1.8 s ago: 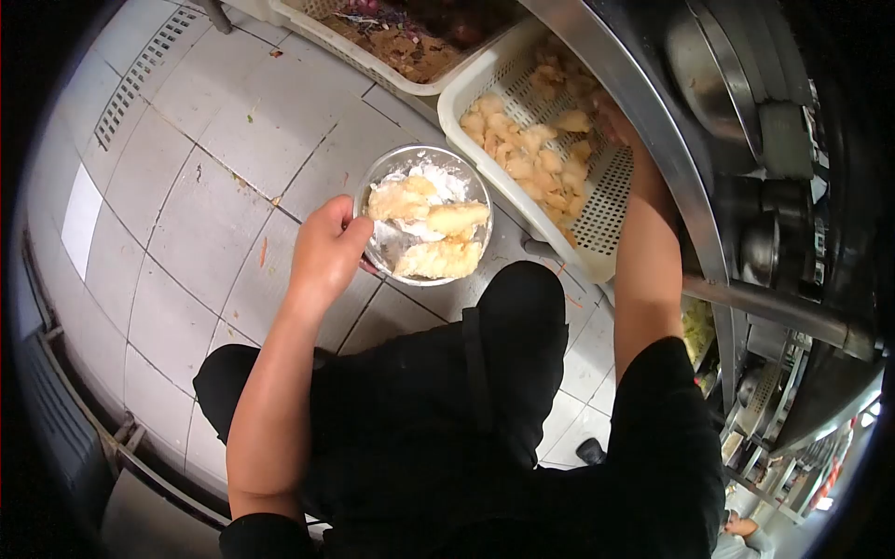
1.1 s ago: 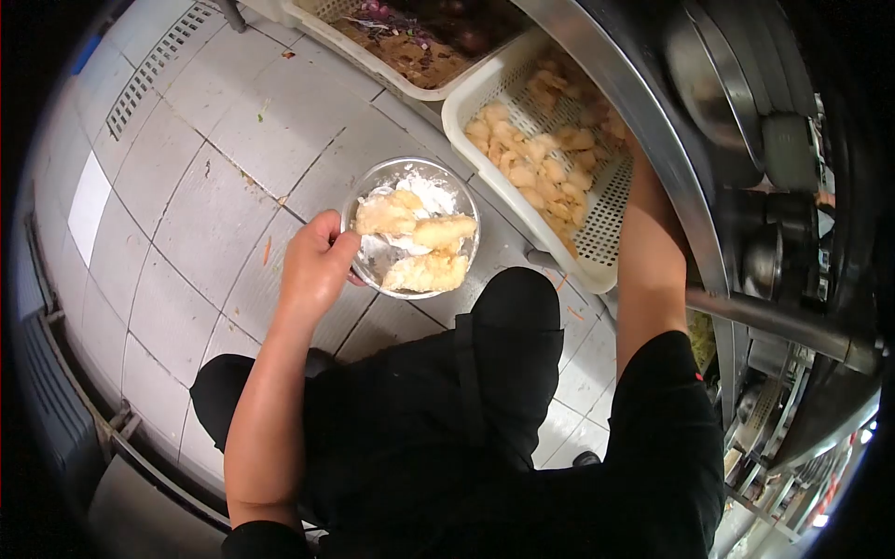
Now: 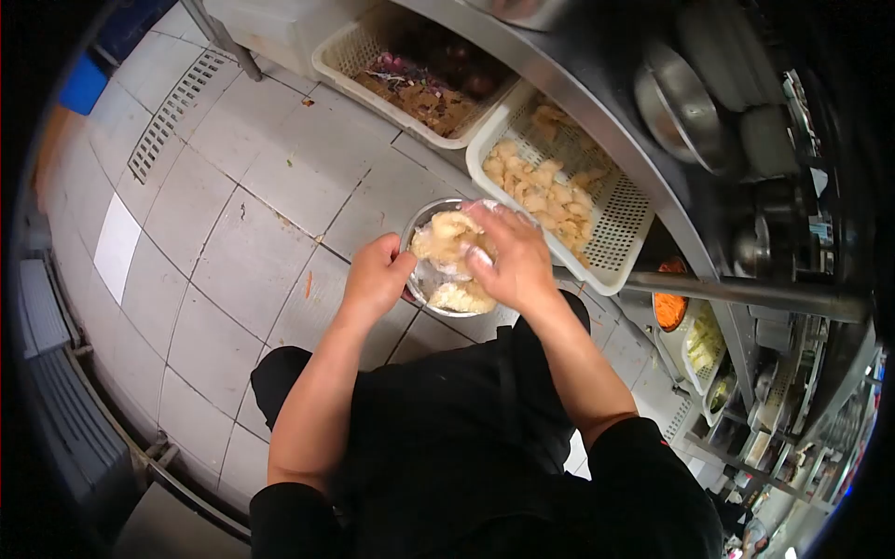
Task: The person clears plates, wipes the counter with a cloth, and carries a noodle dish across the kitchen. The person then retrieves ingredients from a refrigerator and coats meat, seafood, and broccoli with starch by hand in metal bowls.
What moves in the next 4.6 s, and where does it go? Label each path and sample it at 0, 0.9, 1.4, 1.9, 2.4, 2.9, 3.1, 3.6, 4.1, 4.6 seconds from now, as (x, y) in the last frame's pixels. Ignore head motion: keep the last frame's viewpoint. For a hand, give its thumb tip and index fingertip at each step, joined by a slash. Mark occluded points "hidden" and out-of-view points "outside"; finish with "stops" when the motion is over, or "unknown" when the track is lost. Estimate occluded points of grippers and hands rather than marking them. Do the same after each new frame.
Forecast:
empty steel bowl: hidden (854, 423) (854, 423) (854, 423) (854, 423) (854, 423) (853, 425) (854, 421) hidden (727, 470)

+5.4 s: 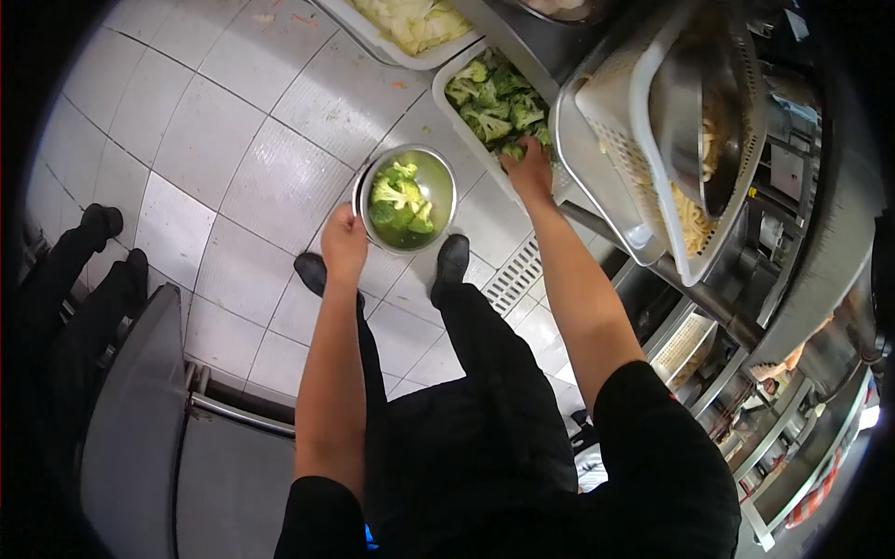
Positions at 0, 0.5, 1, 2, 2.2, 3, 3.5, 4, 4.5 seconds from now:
empty steel bowl: (400, 204) (457, 215) (467, 347) hidden hidden hidden hidden hidden hidden
steel bowl of broccoli: (408, 198) (469, 215) (523, 431) hidden hidden hidden hidden hidden hidden
handful of broccoli florets: (516, 148) (475, 204) hidden hidden hidden hidden hidden hidden hidden
left hand: (355, 211)/(364, 213) (410, 215)/(413, 222) (389, 386)/(385, 399) unknown
right hand: (505, 153)/(525, 140) (483, 240)/(477, 204) (608, 381)/(618, 340) unknown

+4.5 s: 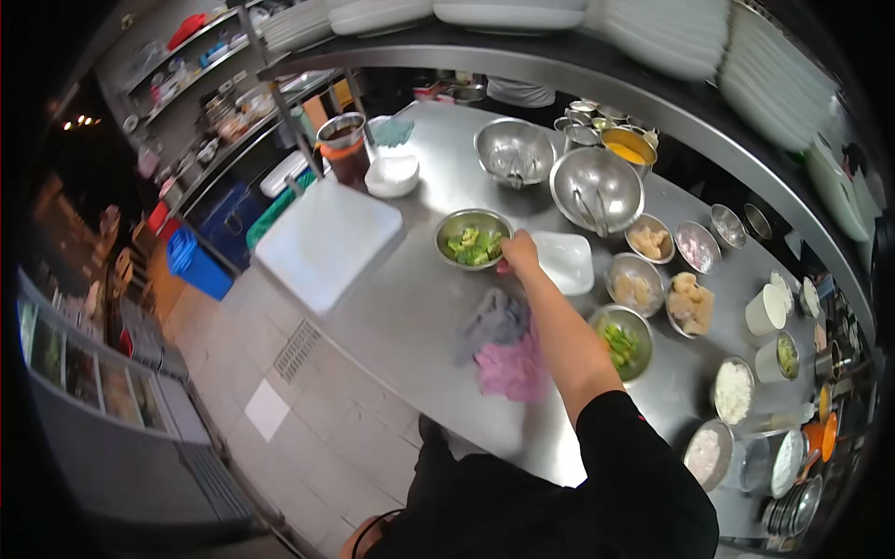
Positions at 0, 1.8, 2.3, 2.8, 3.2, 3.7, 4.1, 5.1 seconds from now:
steel bowl of broccoli: (474, 239) (450, 151) stops
white paper tub: hidden hidden hidden (483, 192) (449, 198) stops
bunch of pink and gray cloths: (503, 349) (503, 349) (503, 349) (503, 349) (503, 349) (503, 349) (503, 349) (539, 419)

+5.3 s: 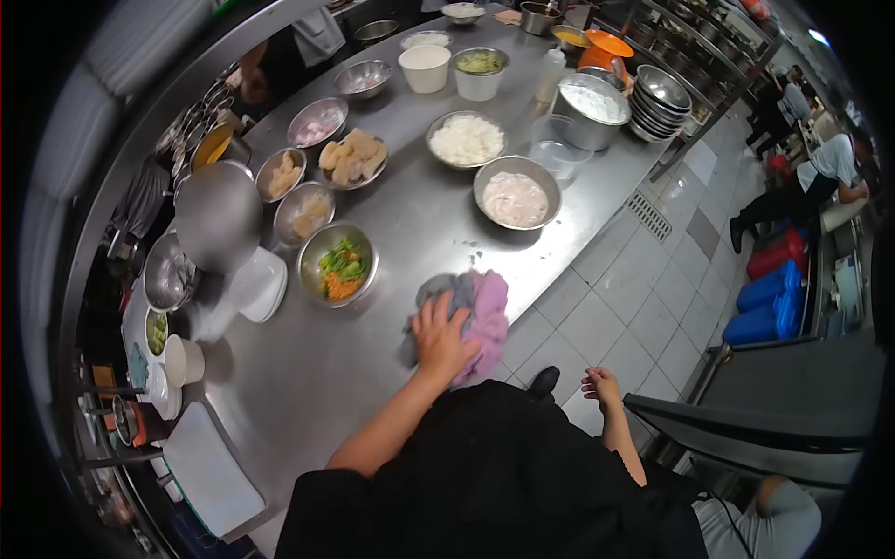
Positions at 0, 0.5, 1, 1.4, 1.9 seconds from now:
bunch of pink and gray cloths: (461, 324) (446, 291) stops
metal bowl of pale pink meat: (516, 196) (516, 196) (525, 203) (568, 218) (583, 278)
left hand: (473, 338)/(465, 313) (453, 273)/(442, 254) (517, 221)/(504, 215) (559, 252)/(539, 246) (582, 309)/(561, 300)
right hand: (591, 367)/(586, 367) (649, 245)/(642, 245) (608, 203)/(600, 203) (590, 182)/(584, 173) (591, 239)/(583, 234)

